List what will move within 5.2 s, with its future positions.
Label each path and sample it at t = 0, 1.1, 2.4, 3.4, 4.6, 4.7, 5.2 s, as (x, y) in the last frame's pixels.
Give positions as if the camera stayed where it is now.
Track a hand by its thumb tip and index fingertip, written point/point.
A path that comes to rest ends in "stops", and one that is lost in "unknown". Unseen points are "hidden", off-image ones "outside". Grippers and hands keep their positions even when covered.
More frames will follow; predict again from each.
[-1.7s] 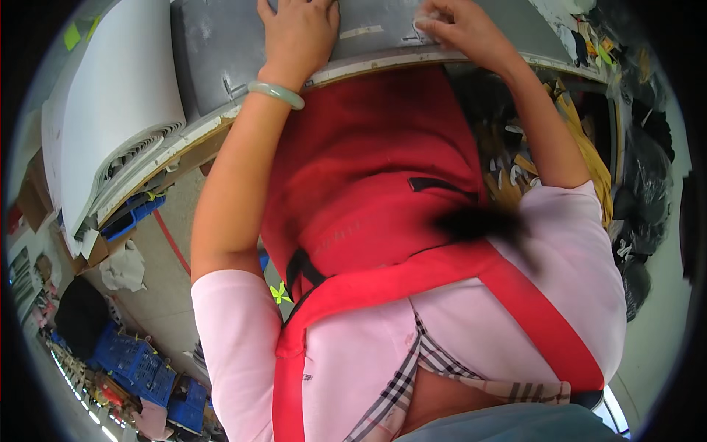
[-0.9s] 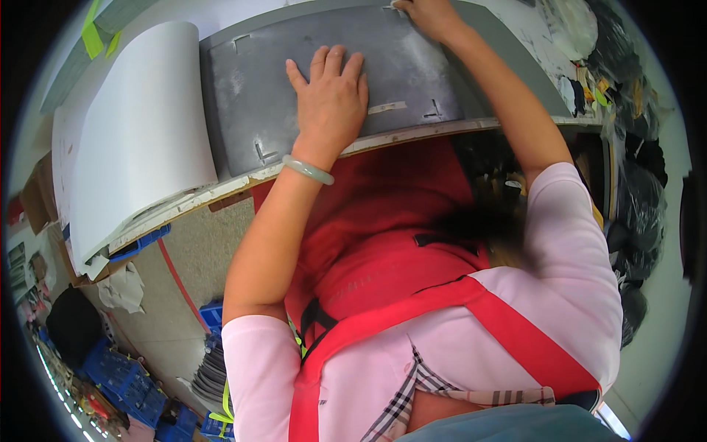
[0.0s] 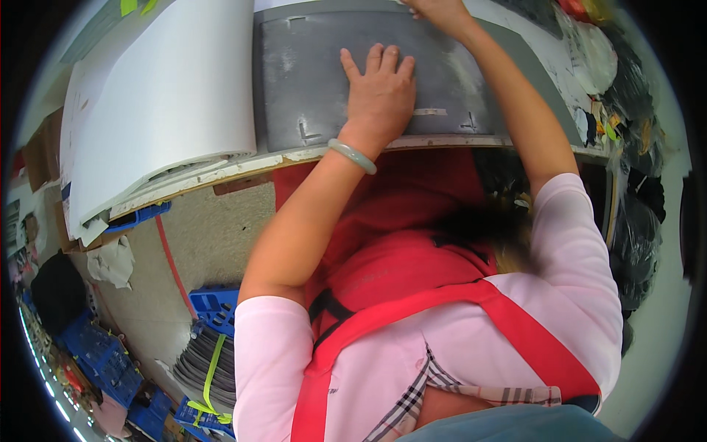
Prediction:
white chalk piece: (413, 12) (302, 28) (307, 128) hidden hidden hidden hidden
dark grey rectangular marking template: (373, 75) (373, 75) (373, 75) (381, 70) (407, 44) (416, 44) (434, 62)
stack of grey fabric panels with white backing: (188, 94) (188, 94) (188, 94) (188, 94) (188, 94) (188, 94) (201, 80)
left hand: (409, 78)/(407, 59) (413, 77)/(407, 59) (417, 78)/(409, 51) (409, 74)/(405, 59) (463, 113)/(466, 107) (473, 92)/(477, 86) (472, 135)/(468, 107)
right hand: outside (294, 15)/(299, 20) (314, 101)/(322, 89) (483, 36)/(481, 39) (519, 28)/(505, 18) (545, 33)/(531, 21) (561, 54)/(547, 44)

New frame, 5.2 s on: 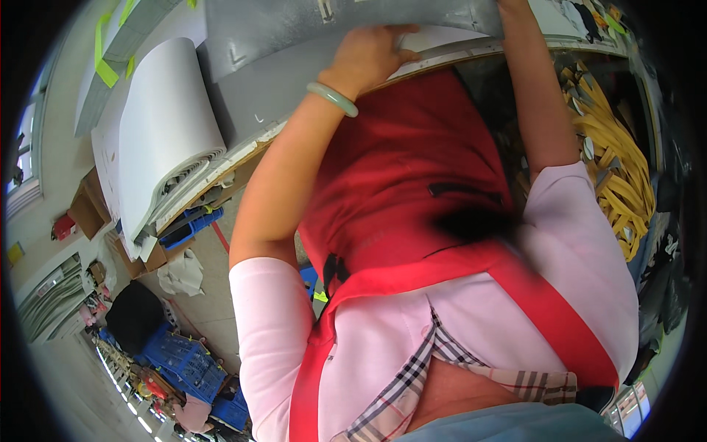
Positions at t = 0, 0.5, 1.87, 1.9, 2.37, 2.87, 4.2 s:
dark grey rectangular marking template: (348, 9) (375, 8) stops
stack of grey fabric panels with white backing: (171, 116) (176, 115) (164, 129) (167, 129) (167, 122) stops
left hand: (423, 57)/(412, 33) (414, 54)/(404, 33) (127, 225)/(124, 222) (131, 224)/(128, 222) (176, 224)/(181, 221) (262, 183)/(257, 175) (272, 173)/(273, 166)
right hand: outside outside outside outside (566, 13)/(576, 13) (578, 12)/(582, 11) (568, 17)/(572, 13)

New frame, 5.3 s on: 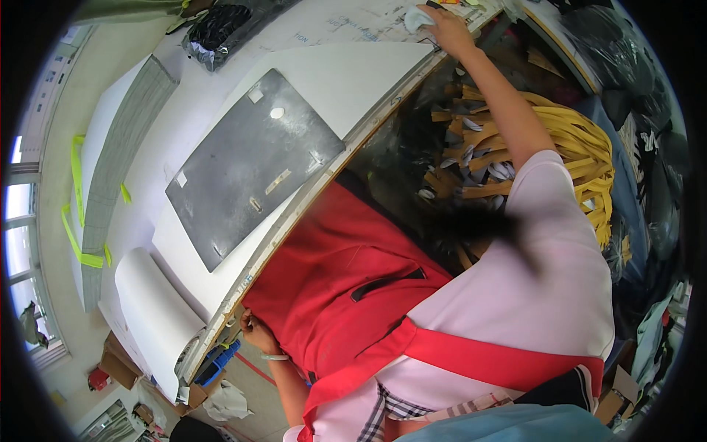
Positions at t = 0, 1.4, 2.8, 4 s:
left hand: (251, 315)/(250, 310) (251, 315)/(250, 309) (252, 313)/(253, 309) (285, 312)/(286, 308)
right hand: (427, 29)/(423, 6) (437, 10)/(429, 6) outside/(418, 5) (291, 275)/(301, 278)

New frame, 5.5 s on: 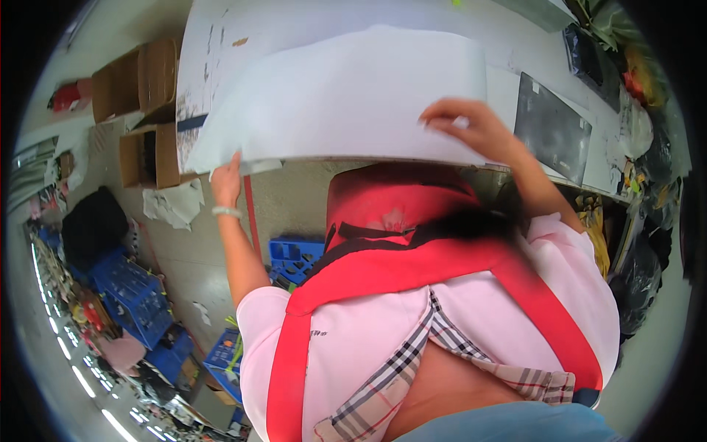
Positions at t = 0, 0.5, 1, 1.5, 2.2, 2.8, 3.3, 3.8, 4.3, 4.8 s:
stack of grey fabric panels with white backing: (353, 97) (361, 109) (358, 108) (356, 100) (330, 33) (315, 116) (315, 113) (318, 109) (350, 112) (361, 107)
large metal bulldog clip: hidden hidden hidden hidden hidden (307, 66) (302, 77) (327, 66) (503, 105) (548, 121)
left hand: (237, 151)/(239, 173) (326, 49)/(326, 43) (349, 45)/(341, 64) (280, 84)/(292, 69) (196, 73)/(191, 47) (268, 178)/(268, 150) (345, 112)/(351, 110) (370, 78)/(363, 75) (486, 179)/(494, 163) (395, 156)/(402, 135)
right hand: (434, 125)/(426, 120) (421, 53)/(418, 38) (425, 68)/(411, 21) (441, 80)/(435, 44) (423, 26)/outside (404, 172)/(396, 159) (398, 179)/(390, 161) (427, 138)/(426, 123) (484, 119)/(523, 91) (533, 118)/(555, 117)

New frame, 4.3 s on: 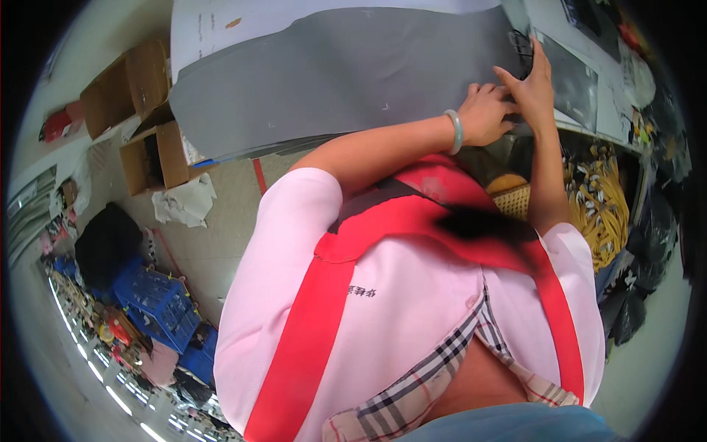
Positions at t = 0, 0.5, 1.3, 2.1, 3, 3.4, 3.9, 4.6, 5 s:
stack of grey fabric panels with white backing: (359, 75) (373, 69) (364, 72) (384, 72) (411, 77) (415, 81) (393, 77) (375, 72) (351, 74)
large metal bulldog clip: (524, 46) (561, 67) (573, 66) (580, 80) (570, 99) (580, 103) (580, 103) (580, 103) hidden
left hand: (510, 126)/(515, 110) (417, 109)/(423, 87) (226, 145)/(214, 149) (232, 122)/(226, 129) (228, 142)/(242, 141) (231, 141)/(243, 139) (233, 138)/(247, 132) (231, 114)/(243, 109) (237, 118)/(247, 107)
right hand: (500, 67)/(535, 37) (544, 65)/(564, 65) (561, 52)/(572, 55) (574, 67)/(585, 77) (581, 93)/(568, 93) (551, 108)/(547, 118) (543, 91)/(535, 95) (539, 88)/(534, 92) (558, 52)/(550, 51)

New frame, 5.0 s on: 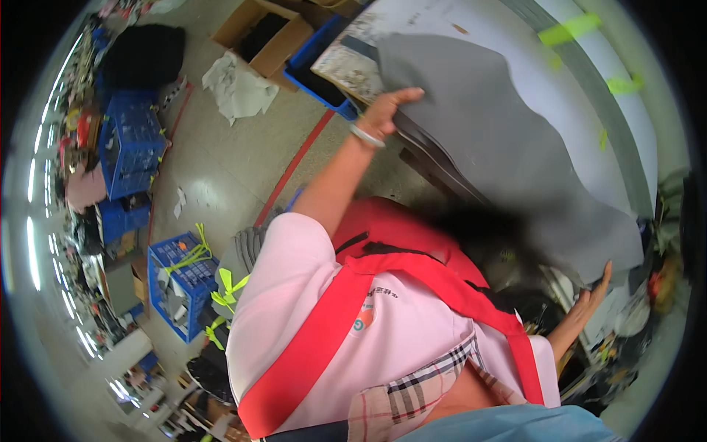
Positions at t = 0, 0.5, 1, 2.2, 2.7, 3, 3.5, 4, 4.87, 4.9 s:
stack of grey fabric panels with white backing: (503, 155) (362, 116) (194, 97) (129, 63) (133, 27) (135, 15) outside outside stops
left hand: (420, 90)/(427, 92) (268, 127)/(279, 110) (168, 149)/(172, 144) (118, 95)/(122, 94) (122, 50)/(125, 50) (126, 33)/(129, 33) (131, 14)/(133, 15) (131, 10)/(132, 11) stops
right hand: (609, 262)/(603, 256) (540, 116)/(551, 117) (239, 19)/(262, 4) (139, 32)/(146, 25) (143, 3)/outside outside outside outside stops

